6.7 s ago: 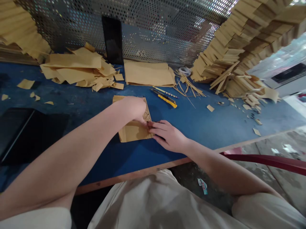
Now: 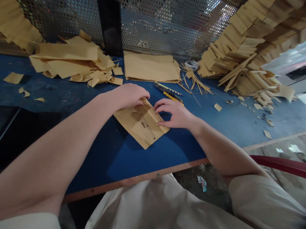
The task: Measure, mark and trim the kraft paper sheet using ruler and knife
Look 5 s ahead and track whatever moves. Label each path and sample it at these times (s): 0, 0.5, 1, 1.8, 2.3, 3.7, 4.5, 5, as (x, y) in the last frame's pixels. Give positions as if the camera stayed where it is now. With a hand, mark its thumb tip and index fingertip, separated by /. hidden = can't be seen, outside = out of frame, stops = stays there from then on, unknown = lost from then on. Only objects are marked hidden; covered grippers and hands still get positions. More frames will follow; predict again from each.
kraft paper sheet: (142, 123) (141, 124) (145, 132) (143, 132) (141, 134) (148, 136) stops
clear plastic ruler: (144, 126) (144, 126) (144, 126) (144, 126) (144, 126) (152, 122) (155, 115) (154, 115)
yellow utility knife: (172, 97) (172, 97) (172, 97) (172, 97) (172, 97) (169, 90) (167, 100) (164, 106)
left hand: (141, 104)/(146, 101) (139, 109)/(141, 102) (137, 113)/(136, 108) (136, 105)/(136, 106) (139, 107)/(137, 105) (147, 123)/(149, 117) (146, 121)/(153, 118) (146, 120)/(152, 118)
right hand: (156, 124)/(155, 116) (164, 133)/(163, 122) (164, 119)/(161, 114) (160, 108)/(156, 107) (160, 107)/(155, 105) (168, 95)/(168, 92) (169, 104)/(164, 108) (164, 115)/(166, 115)

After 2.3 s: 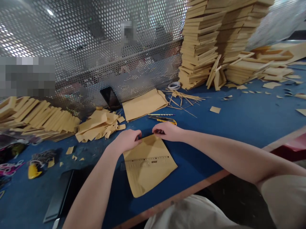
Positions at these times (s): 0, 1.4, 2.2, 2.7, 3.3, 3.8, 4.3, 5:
kraft paper sheet: (149, 163) (156, 162) stops
clear plastic ruler: (146, 162) (154, 150) (155, 145) stops
yellow utility knife: (165, 120) (161, 117) (161, 125) (162, 131) stops
left hand: (141, 141)/(140, 140) (152, 152)/(153, 146) (150, 151)/(155, 146) stops
right hand: (157, 135)/(153, 135) (162, 121)/(162, 118) (163, 130)/(161, 134) (163, 141)/(166, 139) (164, 141)/(167, 139) stops

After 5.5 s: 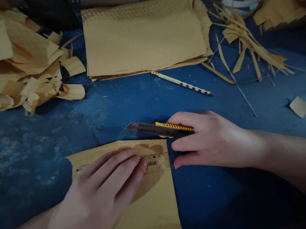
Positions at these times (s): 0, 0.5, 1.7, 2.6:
clear plastic ruler: (148, 163) (147, 164) (128, 168) (127, 168)
yellow utility knife: (166, 130) (168, 134) (170, 135) (172, 134)
left hand: (133, 175)/(147, 163) (128, 185)/(145, 165) (130, 202)/(143, 173) (133, 200)/(143, 172)

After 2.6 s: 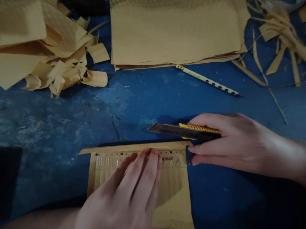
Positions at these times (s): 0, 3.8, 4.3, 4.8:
yellow utility knife: (191, 131) hidden hidden (212, 120)
left hand: (149, 190)/(159, 165) (150, 189)/(161, 168) (148, 194)/(159, 173) unknown

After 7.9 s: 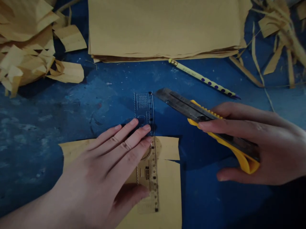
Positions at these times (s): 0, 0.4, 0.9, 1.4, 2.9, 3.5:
right hand: (215, 168)/(198, 123) (216, 166)/(198, 123) (220, 176)/(204, 118) (221, 175)/(204, 116) (218, 178)/(198, 117) (218, 175)/(199, 116)

